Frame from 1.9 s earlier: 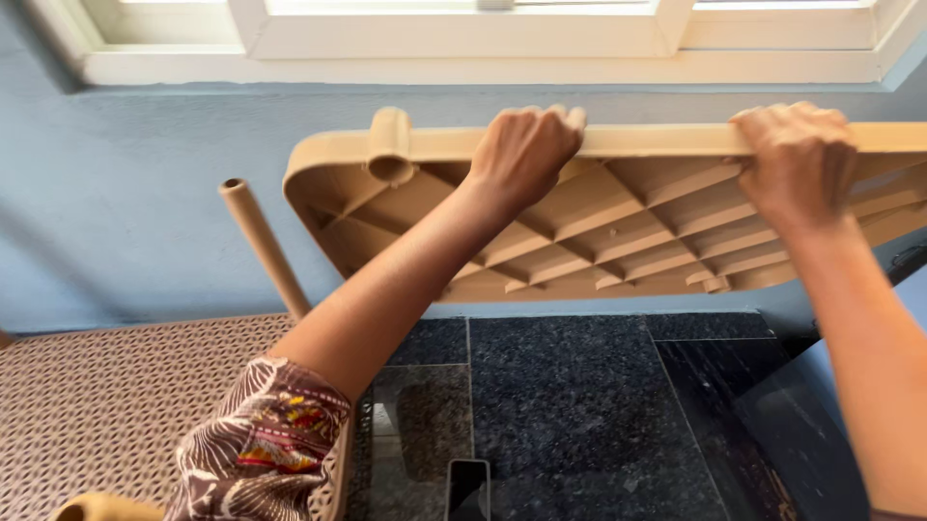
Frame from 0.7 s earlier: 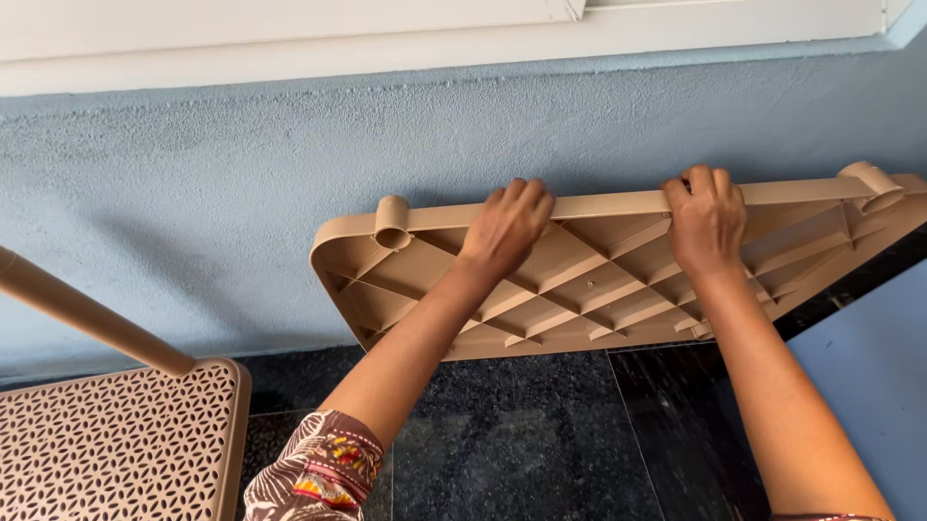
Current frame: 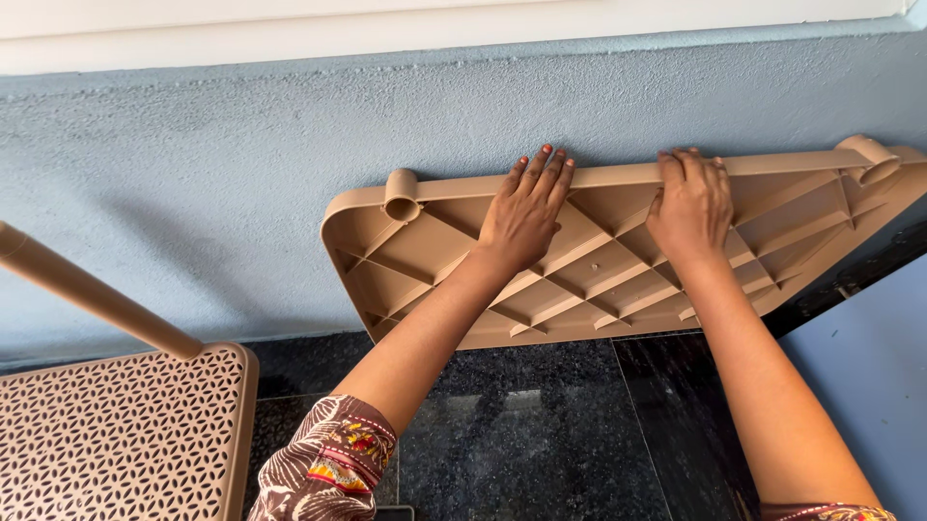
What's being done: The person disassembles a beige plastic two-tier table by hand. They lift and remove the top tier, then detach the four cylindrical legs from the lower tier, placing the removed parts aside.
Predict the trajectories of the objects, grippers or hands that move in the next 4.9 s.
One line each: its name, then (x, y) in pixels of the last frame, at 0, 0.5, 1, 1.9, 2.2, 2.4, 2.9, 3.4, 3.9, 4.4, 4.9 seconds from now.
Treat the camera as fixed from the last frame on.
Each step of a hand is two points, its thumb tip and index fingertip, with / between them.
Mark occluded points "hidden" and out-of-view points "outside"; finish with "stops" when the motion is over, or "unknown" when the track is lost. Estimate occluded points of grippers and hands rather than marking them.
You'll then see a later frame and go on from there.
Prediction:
beige ribbed plastic tabletop: (608, 249) (631, 240) stops
left hand: (557, 225)/(566, 161) (547, 211)/(564, 156) (517, 230)/(524, 160) (220, 327)/(189, 230) (81, 411)/outside (3, 437)/outside outside outside outside outside (129, 363)/(116, 322)
right hand: (669, 188)/(666, 153) (602, 205)/(600, 145) (537, 240)/(554, 153) (278, 359)/(288, 250) (167, 404)/(136, 294) (110, 433)/(50, 317) (37, 520)/outside outside outside outside (131, 353)/(185, 327)

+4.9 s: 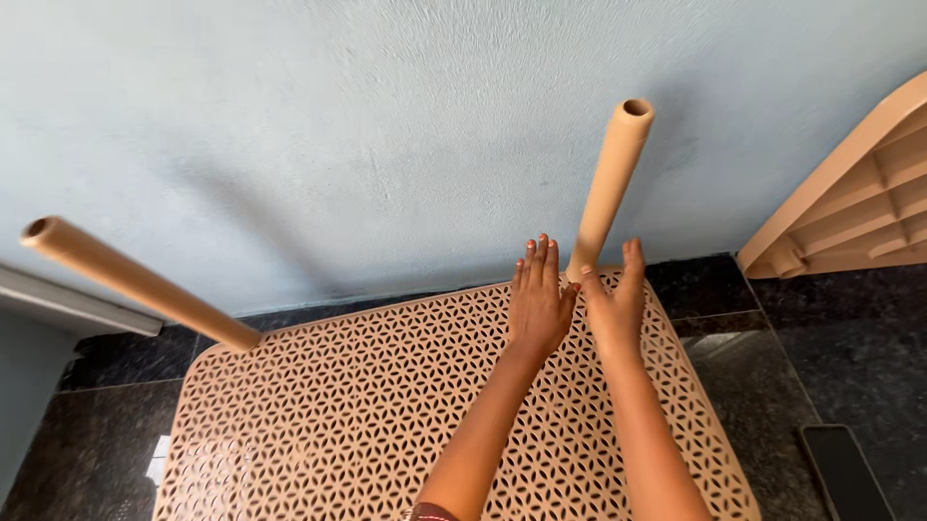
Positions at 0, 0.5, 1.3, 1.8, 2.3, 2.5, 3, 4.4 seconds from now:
left hand: (574, 281)/(547, 241) (581, 279)/(565, 247) (588, 287)/(576, 260) (592, 286)/(580, 260) (586, 286)/(575, 264) (579, 283)/(571, 262) (583, 285)/(577, 261) (590, 282)/(579, 258)
right hand: (586, 267)/(636, 237) (577, 214)/(613, 203) (579, 217)/(590, 220) (580, 223)/(590, 225) (572, 222)/(584, 223) (579, 216)/(593, 216) (577, 216)/(592, 216) (589, 184)/(606, 183)

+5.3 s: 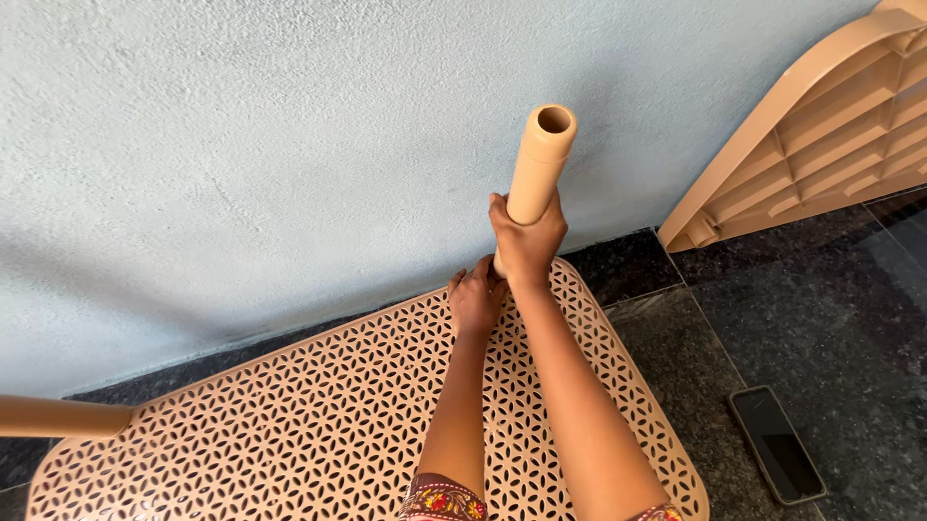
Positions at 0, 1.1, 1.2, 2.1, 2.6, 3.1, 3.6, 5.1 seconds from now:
beige cylindrical plastic table leg: (530, 195) (542, 208) (543, 212) (506, 218) (508, 218) (505, 221) (502, 214) (491, 203)
left hand: (506, 282)/(492, 258) (597, 181)/(579, 170) (592, 176)/(574, 168) (545, 207)/(531, 190) (544, 182)/(528, 180) (539, 180)/(524, 177) (542, 178)/(522, 172) (519, 147)/(488, 134)
right hand: (492, 199)/(512, 191) (505, 220)/(516, 213) (502, 221)/(516, 214) (473, 226)/(493, 212) (484, 228)/(493, 216) (485, 226)/(493, 211) (478, 228)/(493, 208) (464, 229)/(493, 211)

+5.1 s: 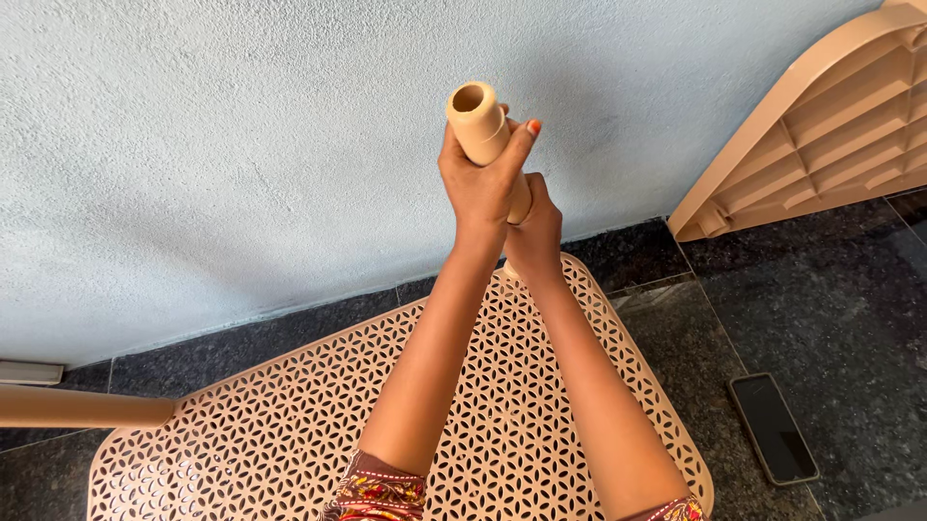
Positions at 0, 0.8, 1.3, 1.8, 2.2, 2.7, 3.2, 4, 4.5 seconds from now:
beige cylindrical plastic table leg: (503, 181) (457, 221) (456, 235) (461, 223) (543, 212) (743, 235) outside outside outside
left hand: (531, 126)/(502, 114) (410, 239)/(409, 194) (417, 260)/(424, 211) (410, 257)/(419, 197) (467, 252)/(486, 177) (640, 262)/(685, 182) (876, 270)/outside (921, 202)/outside (906, 150)/outside
right hand: (480, 206)/(509, 189) (469, 239)/(464, 203) (475, 245)/(446, 212) (498, 221)/(462, 205) (581, 208)/(536, 175) (782, 233)/(752, 162) outside outside outside

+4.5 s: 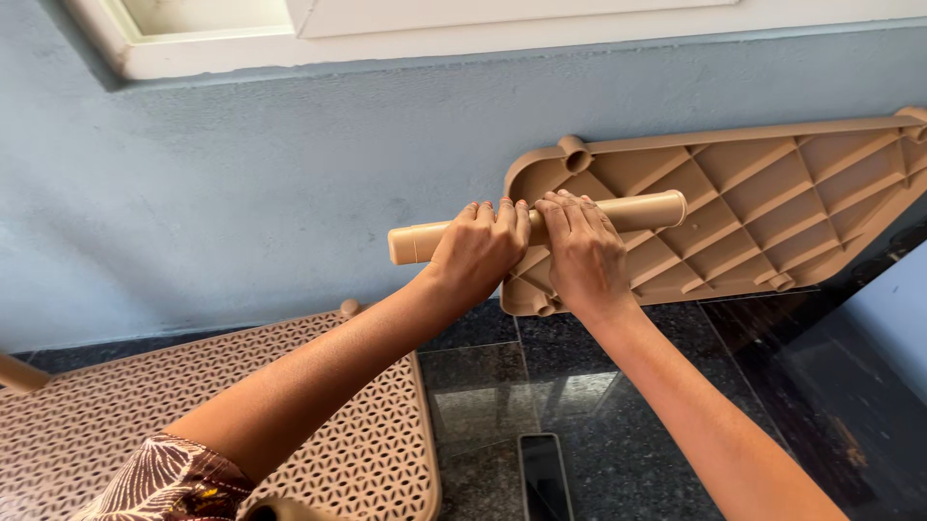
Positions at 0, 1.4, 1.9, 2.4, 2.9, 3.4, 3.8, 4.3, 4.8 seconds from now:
beige cylindrical plastic table leg: (537, 227) (687, 280) (667, 330) (686, 330) (680, 316) (681, 319) (688, 317) (690, 316) (671, 321)
left hand: (500, 234)/(516, 199) (654, 301)/(661, 265) (649, 342)/(647, 319) (659, 344)/(661, 322) (660, 336)/(666, 315) (661, 335)/(667, 315) (663, 336)/(668, 314) (648, 339)/(652, 312) (613, 327)/(614, 298)
right hand: (560, 228)/(544, 201) (696, 282)/(686, 265) (677, 337)/(669, 316) (692, 342)/(680, 318) (700, 328)/(688, 305) (698, 332)/(686, 308) (703, 328)/(694, 305) (678, 326)/(680, 307) (637, 318)/(642, 293)

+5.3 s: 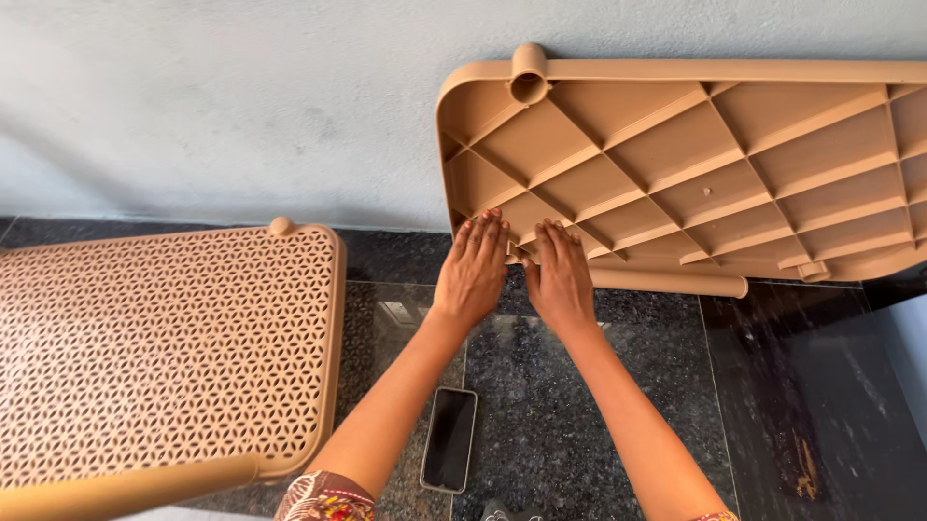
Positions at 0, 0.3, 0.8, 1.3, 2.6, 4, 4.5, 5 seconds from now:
left hand: (504, 264)/(500, 220) (461, 256)/(447, 205) (304, 229)/(251, 148) outside outside outside outside outside
right hand: (526, 259)/(541, 225) (472, 260)/(486, 218) (314, 243)/(326, 183) outside outside outside outside outside

